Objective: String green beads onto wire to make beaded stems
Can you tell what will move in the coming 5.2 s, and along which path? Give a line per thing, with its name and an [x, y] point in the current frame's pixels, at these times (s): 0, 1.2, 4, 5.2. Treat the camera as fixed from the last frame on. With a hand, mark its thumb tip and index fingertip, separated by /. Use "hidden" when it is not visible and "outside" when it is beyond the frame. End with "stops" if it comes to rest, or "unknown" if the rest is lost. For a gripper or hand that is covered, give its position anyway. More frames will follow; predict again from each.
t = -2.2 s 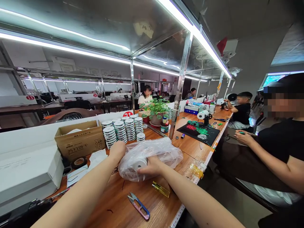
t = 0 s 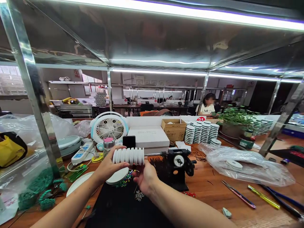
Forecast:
long stack of white spools: [129, 156] hidden [152, 157] [152, 157]
short stack of white spools: [234, 165] [237, 164] [172, 204] [133, 159]
black round washer: [114, 205] [114, 205] [114, 205] [100, 205]
right hand: [145, 158]/[134, 161] [230, 160]/[234, 163] [174, 226]/[176, 180] unknown

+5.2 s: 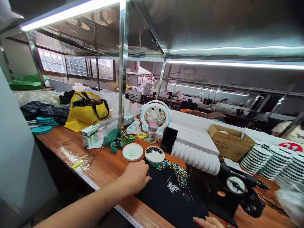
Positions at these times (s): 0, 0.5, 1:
black round washer: [145, 168] [164, 146] [176, 145]
left hand: [150, 176]/[149, 172] [165, 149]/[165, 152] [177, 142]/[173, 145]

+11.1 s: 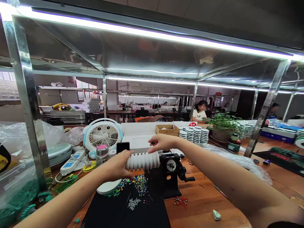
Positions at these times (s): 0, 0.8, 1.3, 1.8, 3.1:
long stack of white spools: [145, 161] [151, 159] [152, 160] [142, 161] [145, 162]
black winder crank handle: [190, 179] hidden hidden hidden [189, 170]
left hand: [134, 177]/[136, 153] [155, 171]/[153, 160] [154, 169]/[152, 155] [152, 162]/[150, 147] [116, 149]/[114, 141]
right hand: [148, 155]/[149, 146] [156, 170]/[154, 155] [158, 171]/[156, 157] [156, 171]/[155, 156] [188, 177]/[184, 178]

